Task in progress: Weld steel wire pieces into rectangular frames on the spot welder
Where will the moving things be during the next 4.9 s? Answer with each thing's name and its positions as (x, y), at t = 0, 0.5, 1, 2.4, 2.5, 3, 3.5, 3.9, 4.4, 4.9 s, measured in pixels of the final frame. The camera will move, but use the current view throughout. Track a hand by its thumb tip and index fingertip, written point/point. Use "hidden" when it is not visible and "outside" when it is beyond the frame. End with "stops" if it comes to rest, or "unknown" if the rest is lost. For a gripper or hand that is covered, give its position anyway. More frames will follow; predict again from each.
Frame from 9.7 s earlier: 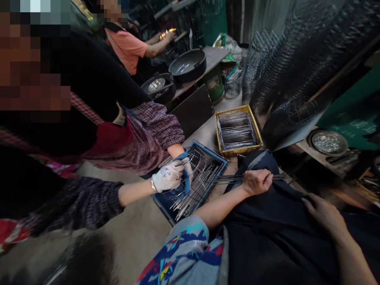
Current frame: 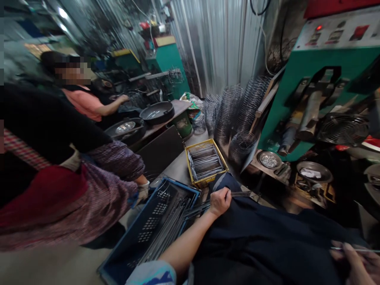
bundle of straight steel wires: (217, 203) (218, 202) (219, 199) (237, 206) (236, 206) (237, 204) (236, 202) (235, 203) (236, 194) (234, 194)
single straight steel wire: hidden hidden hidden (286, 214) (273, 201) (264, 198) stops
left hand: (229, 192)/(230, 195) (230, 193)/(230, 195) (228, 190)/(230, 190) (220, 207)/(223, 198) (219, 206)/(222, 197) (219, 208)/(217, 211) (220, 198)/(217, 203) (225, 202)/(220, 208) (226, 196)/(224, 191) (228, 190)/(230, 183)

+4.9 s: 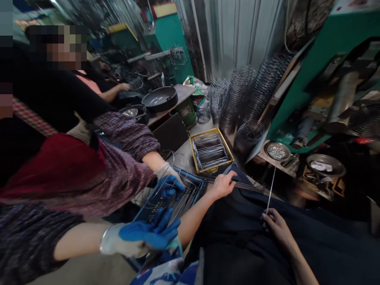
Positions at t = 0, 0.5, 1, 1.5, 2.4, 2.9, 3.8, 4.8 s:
bundle of straight steel wires: (240, 185) (243, 176) (241, 183) (247, 187) stops
single straight steel wire: (271, 192) (271, 191) (268, 190) (269, 191) (266, 191) (267, 192) (266, 191) (313, 181)
left hand: (235, 182)/(238, 175) (233, 174)/(231, 168) (236, 181)/(236, 175) (231, 182)/(229, 184) (231, 177)/(227, 179) (232, 177)/(228, 180) (240, 162)/(237, 164) unknown
right hand: (263, 214)/(264, 215) (263, 215)/(264, 216) (262, 213)/(263, 215) (262, 214)/(263, 215) (261, 214)/(262, 215) (261, 215)/(263, 215) (261, 215)/(262, 215) (291, 229)/(296, 234)

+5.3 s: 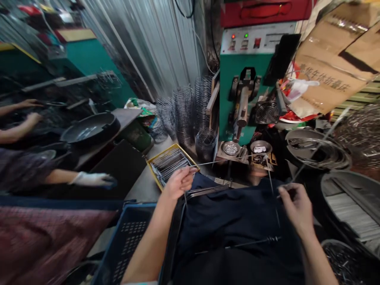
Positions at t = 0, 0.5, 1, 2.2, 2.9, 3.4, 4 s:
single straight steel wire: (318, 148) (281, 162) (290, 162) (254, 188) (234, 188) (237, 181) (240, 178)
rectangular wire frame: (230, 204) (234, 200) (246, 191) (225, 184) (236, 185) (241, 187) (243, 185)
left hand: (189, 170)/(194, 172) (202, 218)/(198, 203) (210, 222)/(207, 202) (205, 214)/(199, 195) (208, 214)/(203, 197) (207, 215)/(204, 196) (208, 214)/(205, 192)
right hand: (281, 191)/(286, 191) (271, 188)/(274, 192) (282, 179)/(285, 183) (267, 217)/(270, 224) (255, 226)/(245, 215) (245, 224)/(235, 208) (249, 226)/(237, 207)

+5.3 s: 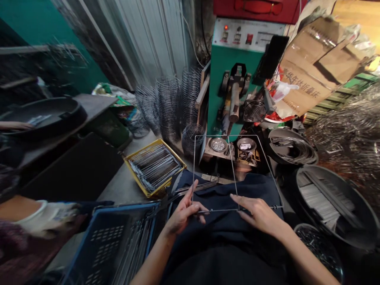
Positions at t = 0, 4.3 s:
single straight steel wire: (233, 169) (226, 144)
rectangular wire frame: (234, 173) (228, 146)
left hand: (200, 205)/(194, 183) (200, 171)/(198, 156)
right hand: (241, 212)/(230, 197) (232, 168)/(232, 154)

